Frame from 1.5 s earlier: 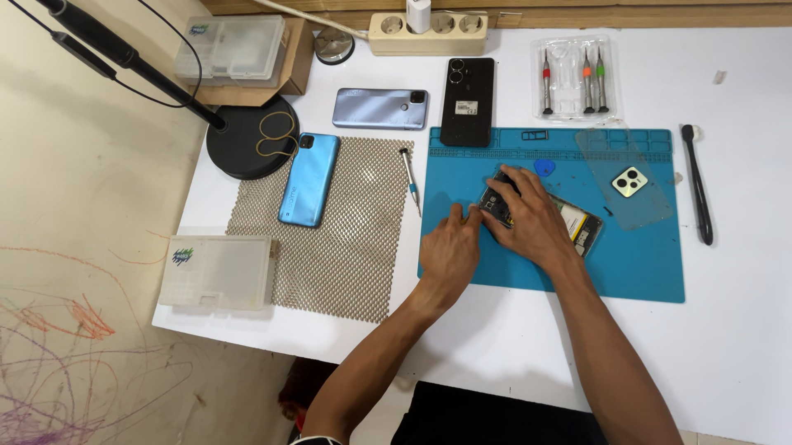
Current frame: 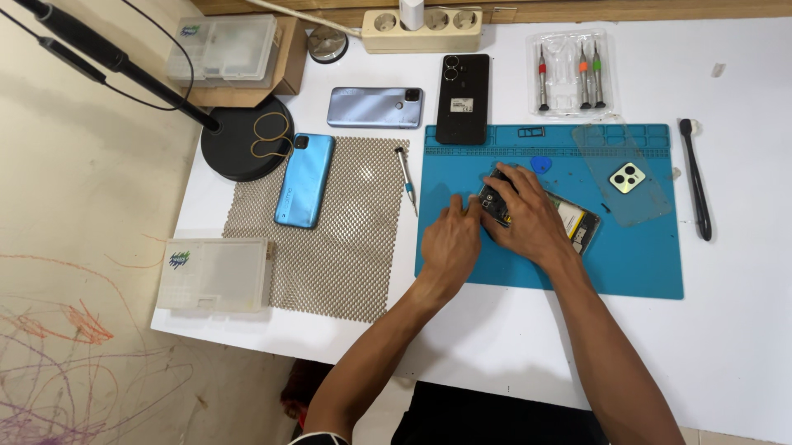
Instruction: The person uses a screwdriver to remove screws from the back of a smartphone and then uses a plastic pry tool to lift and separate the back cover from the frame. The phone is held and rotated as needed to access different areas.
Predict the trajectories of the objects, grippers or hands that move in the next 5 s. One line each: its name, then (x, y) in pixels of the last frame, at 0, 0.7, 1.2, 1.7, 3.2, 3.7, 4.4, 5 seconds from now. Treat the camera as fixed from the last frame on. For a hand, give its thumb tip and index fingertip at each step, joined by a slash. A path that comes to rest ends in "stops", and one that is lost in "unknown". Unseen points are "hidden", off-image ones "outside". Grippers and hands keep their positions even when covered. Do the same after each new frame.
left hand: (467, 220)/(470, 195) (461, 206)/(465, 186) (462, 201)/(465, 189) (462, 228)/(466, 206) (471, 227)/(474, 200) (473, 222)/(475, 200) stops
right hand: (481, 219)/(488, 183) (478, 215)/(488, 188) (491, 182)/(494, 180) (494, 179)/(494, 175) (486, 209)/(500, 172) (485, 211)/(499, 172) stops

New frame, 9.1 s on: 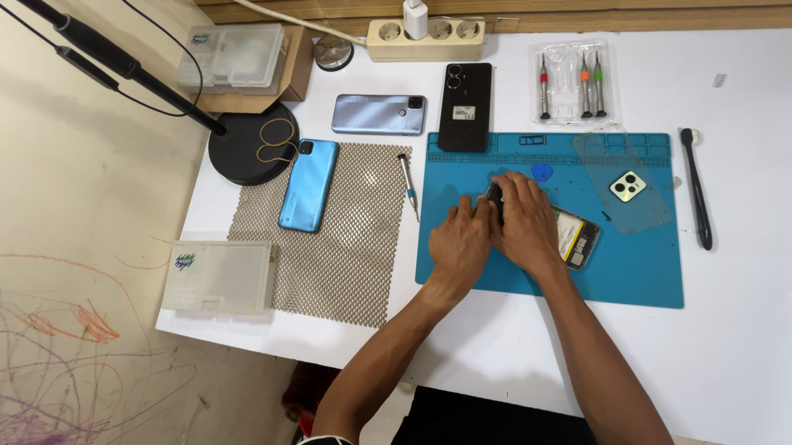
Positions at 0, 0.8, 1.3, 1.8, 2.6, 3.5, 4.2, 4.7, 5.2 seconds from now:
left hand: (482, 215)/(479, 199) (484, 211)/(481, 197) (482, 215)/(481, 201) (483, 212)/(483, 194) (468, 198)/(470, 185) (468, 212)/(467, 202) (471, 216)/(475, 204) (479, 213)/(482, 194) (485, 205)/(486, 190)
right hand: (490, 205)/(496, 179) (489, 206)/(497, 178) (490, 206)/(498, 179) (489, 207)/(499, 179) (488, 192)/(496, 183) (491, 193)/(496, 184) (497, 183)/(498, 182) (504, 182)/(502, 180) (504, 185)/(503, 181)

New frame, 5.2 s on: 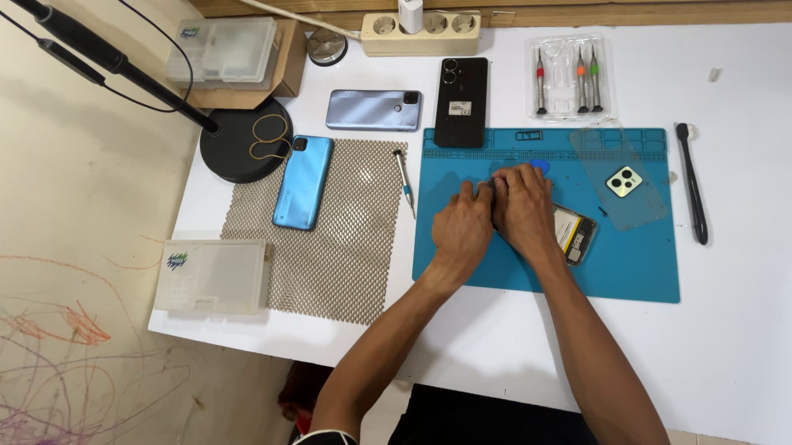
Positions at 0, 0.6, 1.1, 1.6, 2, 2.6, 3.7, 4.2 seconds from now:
opened smartphone with exposed battery: (537, 220) (537, 221) (537, 219) (539, 220) (539, 221) (507, 230) (506, 236) (505, 239)
left hand: (478, 203)/(480, 188) (471, 212)/(477, 198) (480, 199)/(483, 186) (476, 206)/(479, 196) (475, 201)/(474, 199) (453, 187)/(445, 175) (467, 200)/(460, 189) (463, 201)/(458, 189)
right hand: (497, 183)/(496, 178) (497, 182)/(497, 177) (495, 184)/(496, 178) (497, 182)/(498, 179) (502, 188)/(496, 180) (463, 260)/(483, 196) (575, 190)/(580, 186) (564, 155)/(573, 158)

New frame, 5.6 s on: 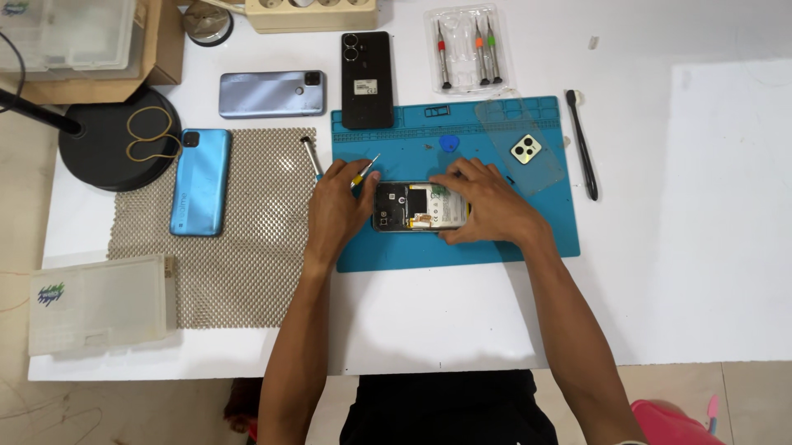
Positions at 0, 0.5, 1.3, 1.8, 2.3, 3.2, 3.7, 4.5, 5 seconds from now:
opened smartphone with exposed battery: (424, 206) (430, 194) (435, 190) (437, 190) (439, 191) stops
small screwdriver with yellow band: (358, 179) (361, 200) hidden hidden hidden hidden hidden hidden (356, 193)
left hand: (376, 176)/(367, 166) (373, 185)/(372, 183) (373, 215)/(370, 192) (374, 216)/(369, 188) (381, 218)/(370, 188) (386, 217)/(372, 184) (387, 217)/(375, 185) (367, 194)/(378, 179) (360, 197)/(377, 184)
right hand: (449, 247)/(432, 184) (453, 222)/(427, 161) (395, 233)/(404, 173) (393, 243)/(407, 175) stops

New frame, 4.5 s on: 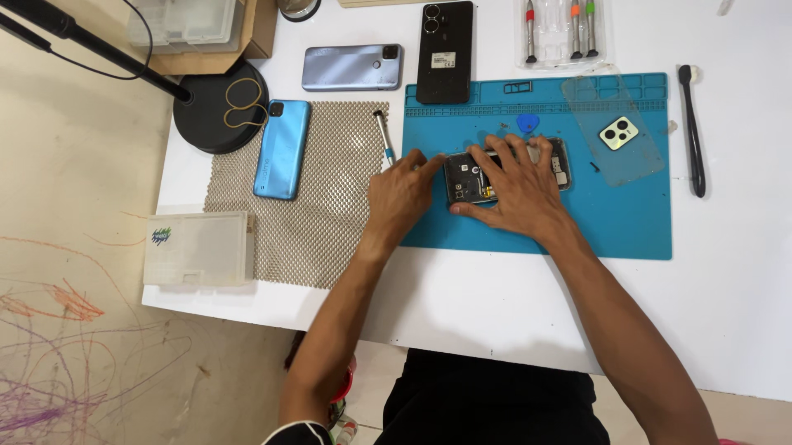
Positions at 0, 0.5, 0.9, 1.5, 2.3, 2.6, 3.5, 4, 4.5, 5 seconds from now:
left hand: (428, 168)/(441, 154) (421, 171)/(439, 159) (424, 169)/(444, 156) (428, 166)/(446, 156) (440, 163)/(460, 152) (435, 165)/(453, 154) (431, 166)/(446, 157) (444, 151)/(449, 146) (432, 167)/(435, 163) (436, 160)/(445, 159)
right hand: (453, 218)/(475, 153) (454, 220)/(476, 155) (453, 219)/(474, 155) (454, 218)/(476, 154) (453, 223)/(479, 154) (453, 222)/(479, 153) (455, 216)/(481, 151) (467, 171)/(475, 154) (472, 144)/(472, 145) (459, 173)/(460, 159)

